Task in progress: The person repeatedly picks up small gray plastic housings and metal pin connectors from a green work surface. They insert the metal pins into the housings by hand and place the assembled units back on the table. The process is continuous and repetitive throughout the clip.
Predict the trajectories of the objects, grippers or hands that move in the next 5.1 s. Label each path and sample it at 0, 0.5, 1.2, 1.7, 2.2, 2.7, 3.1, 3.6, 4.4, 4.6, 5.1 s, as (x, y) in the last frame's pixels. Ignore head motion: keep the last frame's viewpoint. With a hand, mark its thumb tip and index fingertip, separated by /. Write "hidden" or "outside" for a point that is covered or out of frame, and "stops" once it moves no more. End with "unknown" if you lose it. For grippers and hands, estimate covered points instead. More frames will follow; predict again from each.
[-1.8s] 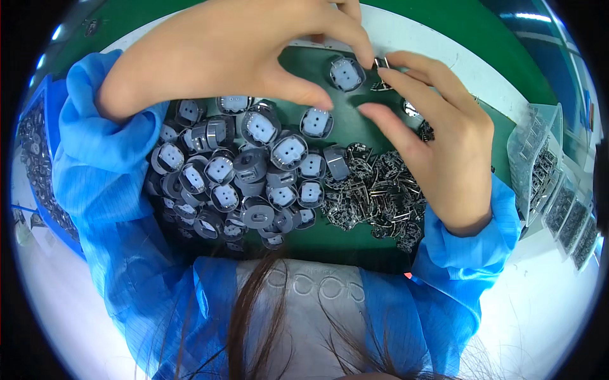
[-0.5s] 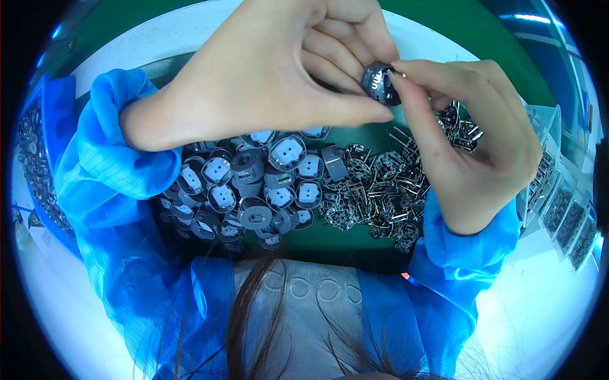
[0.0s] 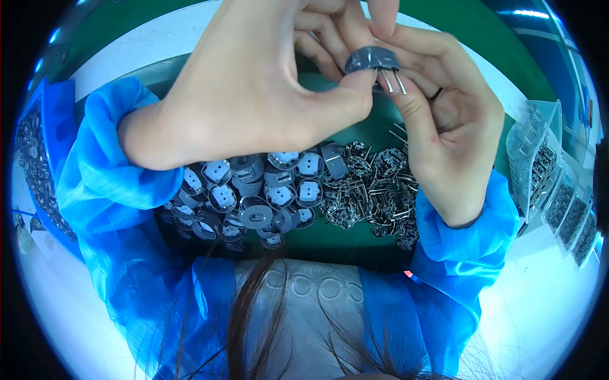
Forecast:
gray plastic housing: (311, 124) (311, 124) (342, 91) (369, 85) (364, 97) (371, 92) (377, 94) (374, 62) (391, 63) (388, 54) (412, 65)
round circuit board with metal pins: hidden (418, 109) (397, 103) (377, 90) (373, 102) (379, 96) (388, 101) (384, 73) (396, 67) (393, 56) (405, 57)
left hand: (355, 84)/(373, 32) outside (320, 101)/(356, 73) (369, 119)/(383, 77) (341, 113)/(354, 86) (347, 116)/(368, 79) (357, 130)/(381, 89) (362, 103)/(377, 58) (356, 92)/(389, 44) (350, 82)/(382, 33) (395, 91)/(423, 45)
right hand: (388, 71)/(383, 21) (424, 122)/(442, 87) (403, 98)/(404, 84) (405, 85)/(406, 66) (396, 99)/(395, 83) (408, 84)/(406, 64) (417, 93)/(413, 62) (405, 82)/(402, 41) (409, 73)/(401, 35) (411, 74)/(403, 36) (408, 92)/(418, 29)

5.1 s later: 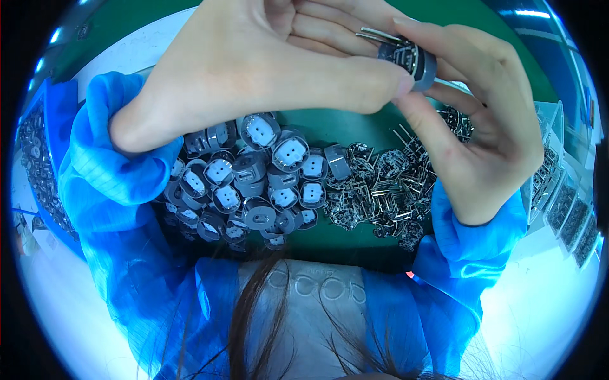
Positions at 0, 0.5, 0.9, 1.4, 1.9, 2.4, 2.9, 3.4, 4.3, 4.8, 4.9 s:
gray plastic housing: (411, 66) (371, 81) (381, 92) (393, 105) (411, 105) (395, 72) (396, 77) (408, 128) (373, 36) (386, 80) (386, 84)
round circuit board with metal pins: (403, 58) (360, 55) (356, 40) (395, 92) (388, 95) (373, 58) (361, 52) (310, 161) (361, 134) stops
round circuit board with metal pins: hidden hidden hidden hidden hidden hidden hidden hidden (415, 145) (401, 87) (399, 90)
left hand: (394, 93)/(422, 45) (357, 138)/(409, 63) (360, 120)/(412, 59) (384, 148)/(389, 102) (368, 99)/(407, 71) (365, 93)/(375, 52) (355, 80)/(382, 48) (285, 178)/(313, 122) (366, 77)/(371, 43) (353, 108)/(380, 55) (359, 114)/(385, 58)
right hand: (407, 93)/(417, 29) (377, 98)/(368, 50) (369, 97)/(366, 52) (368, 136)/(410, 101) (361, 125)/(424, 98) (392, 90)/(407, 44) (388, 101)/(400, 34) (400, 177)/(389, 94) (405, 149)/(410, 121) (423, 84)/(433, 57) (418, 80)/(434, 59)

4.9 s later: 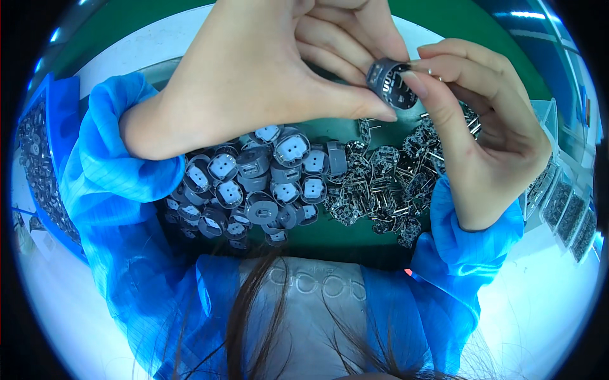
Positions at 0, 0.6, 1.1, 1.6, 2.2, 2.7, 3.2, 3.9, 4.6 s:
gray plastic housing: (388, 82) (373, 58) hidden hidden hidden hidden hidden hidden hidden
round circuit board with metal pins: (364, 129) (364, 129) (364, 129) (380, 98) (375, 80) (381, 91) (375, 82) (386, 69) hidden
round circuit board with metal pins: (400, 88) (383, 73) hidden hidden hidden hidden hidden hidden hidden
gray plastic housing: (265, 131) (265, 131) (265, 131) (284, 114) (305, 95) (344, 66) (368, 61) (370, 53) hidden
gray plastic housing: (291, 148) (291, 148) (291, 148) (290, 140) (302, 133) (328, 100) (333, 116) stops
left hand: (364, 107)/(388, 59) (368, 71)/(385, 34) outside (291, 139)/(301, 126) (295, 120)/(329, 86) (328, 89)/(364, 54) (348, 91)/(374, 60) (360, 79)/(380, 41) (310, 59)/(361, 22)
right hand: (417, 80)/(431, 61) (381, 68)/(380, 27) (361, 132)/(372, 101) (386, 96)/(391, 83) (394, 80)/(395, 64) (384, 84)/(386, 71) (386, 75)/(393, 58) (394, 68)/(394, 21) (375, 153)/(382, 139)

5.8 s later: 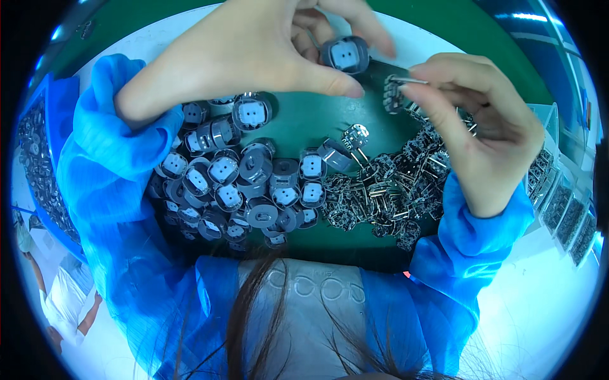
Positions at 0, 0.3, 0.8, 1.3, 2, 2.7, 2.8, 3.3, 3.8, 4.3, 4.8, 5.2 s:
gray plastic housing: (344, 55) (365, 68) (365, 86) (365, 76) hidden hidden hidden hidden hidden hidden hidden hidden
gray plastic housing: (251, 112) (251, 112) (251, 112) (251, 112) (251, 112) (305, 93) (309, 93) (358, 89) (382, 91) (381, 86) (386, 79) (393, 50)
gray plastic housing: (222, 99) (222, 99) (222, 99) (222, 99) (222, 99) (283, 91) (288, 88) stops
round circuit board with metal pins: (393, 94) (384, 83) (377, 90) (373, 78) hidden hidden hidden hidden hidden hidden hidden hidden
round circuit board with metal pins: hidden hidden hidden hidden (414, 107) (382, 111) (367, 121) (372, 94) (395, 95) (396, 91) (403, 88) (402, 69)
left hand: (340, 94)/(369, 55) (348, 111)/(377, 65) (351, 115)/(364, 75) (348, 109)/(363, 72) outside (275, 109)/(313, 83) (290, 106)/(322, 80) (332, 127)/(365, 75) (347, 119)/(377, 72) (338, 114)/(359, 66) (334, 108)/(351, 53) (361, 87)/(382, 28)
right hand: (399, 92)/(405, 67) (391, 80)/(398, 54) (388, 82)/(398, 61) (393, 74)/(387, 53) (429, 69)/(434, 48) (386, 106)/(389, 94) (374, 113)/(376, 94) (384, 87)/(392, 66) (403, 77)/(414, 59) (421, 75)/(436, 57) (422, 66)/(436, 56) (388, 67)/(391, 16)

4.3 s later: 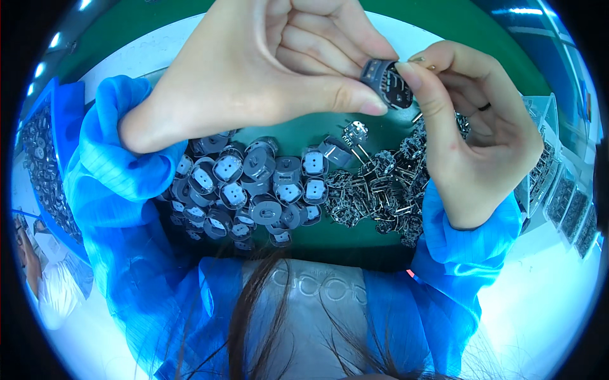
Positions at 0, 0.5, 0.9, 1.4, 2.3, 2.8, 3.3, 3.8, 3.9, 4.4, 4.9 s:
gray plastic housing: (382, 82) (389, 76) (395, 51) hidden hidden hidden hidden hidden hidden hidden hidden
gray plastic housing: (298, 87) (298, 87) (298, 87) (298, 87) (365, 76) (368, 84) (372, 62) hidden hidden hidden hidden
gray plastic housing: (336, 152) (336, 152) (336, 152) (336, 152) (336, 152) (336, 152) (336, 152) (336, 152) (336, 152) (355, 84) (363, 71)
round circuit board with metal pins: (355, 133) (355, 133) (355, 133) (366, 130) (378, 90) (379, 94) (383, 76) hidden hidden hidden hidden
round circuit board with metal pins: (395, 86) (400, 82) (399, 66) hidden hidden hidden hidden hidden hidden hidden hidden
round circuit board with metal pins: hidden hidden hidden hidden (371, 155) (371, 155) (371, 155) (371, 157) (394, 144) (421, 102) (388, 89)
left hand: (343, 107)/(362, 65) (339, 102)/(354, 52) (363, 82)/(381, 31) outside (339, 103)/(349, 71) (354, 118)/(360, 83) (356, 90)/(364, 57) outside (307, 7)/outside (342, 111)/(359, 83) (353, 109)/(384, 59)
right hand: (418, 71)/(430, 54) (418, 63)/(428, 52) (387, 65)/(389, 19) (370, 132)/(356, 115) (387, 84)/(392, 67) (397, 81)/(402, 64) (382, 72)/(377, 40) (375, 167)/(372, 135) (389, 147)/(381, 123) (416, 100)/(408, 70) (399, 79)/(409, 58)

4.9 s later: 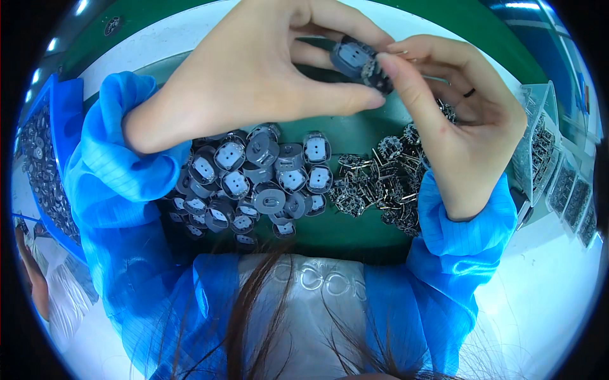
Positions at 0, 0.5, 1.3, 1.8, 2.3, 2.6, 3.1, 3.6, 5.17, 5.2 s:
gray plastic housing: (354, 59) (354, 68) (361, 73) (357, 73) (361, 54) (373, 41) hidden hidden hidden hidden
round circuit board with metal pins: (379, 75) (363, 72) (371, 78) (365, 78) (367, 65) (375, 56) hidden hidden hidden hidden
gray plastic housing: (230, 76) (230, 76) (230, 76) (230, 76) (230, 76) (230, 76) (230, 76) (345, 66) (371, 65) (370, 67)
gray plastic housing: (232, 105) (232, 105) (232, 105) (232, 105) (232, 105) (232, 105) (232, 105) (354, 99) (344, 110) (344, 110)
round circuit board with metal pins: hidden hidden hidden hidden hidden hidden (460, 99) hidden (383, 68) (382, 70)
left hand: (347, 98)/(376, 47) (352, 104)/(355, 56) (348, 105)/(349, 68) (351, 106)/(355, 67) (339, 88)/(350, 53) (322, 36)/(339, 11) (196, 12)/outside (330, 82)/(355, 56) (360, 88)/(359, 58) (358, 89)/(358, 59)
right hand: (392, 66)/(401, 45) (379, 73)/(388, 54) (393, 68)/(397, 57) (382, 64)/(389, 55) (342, 71)/(340, 48) (369, 54)/(364, 28) (459, 90)/(462, 80) (415, 78)/(417, 66) (394, 61)/(398, 44) (394, 62)/(398, 45)

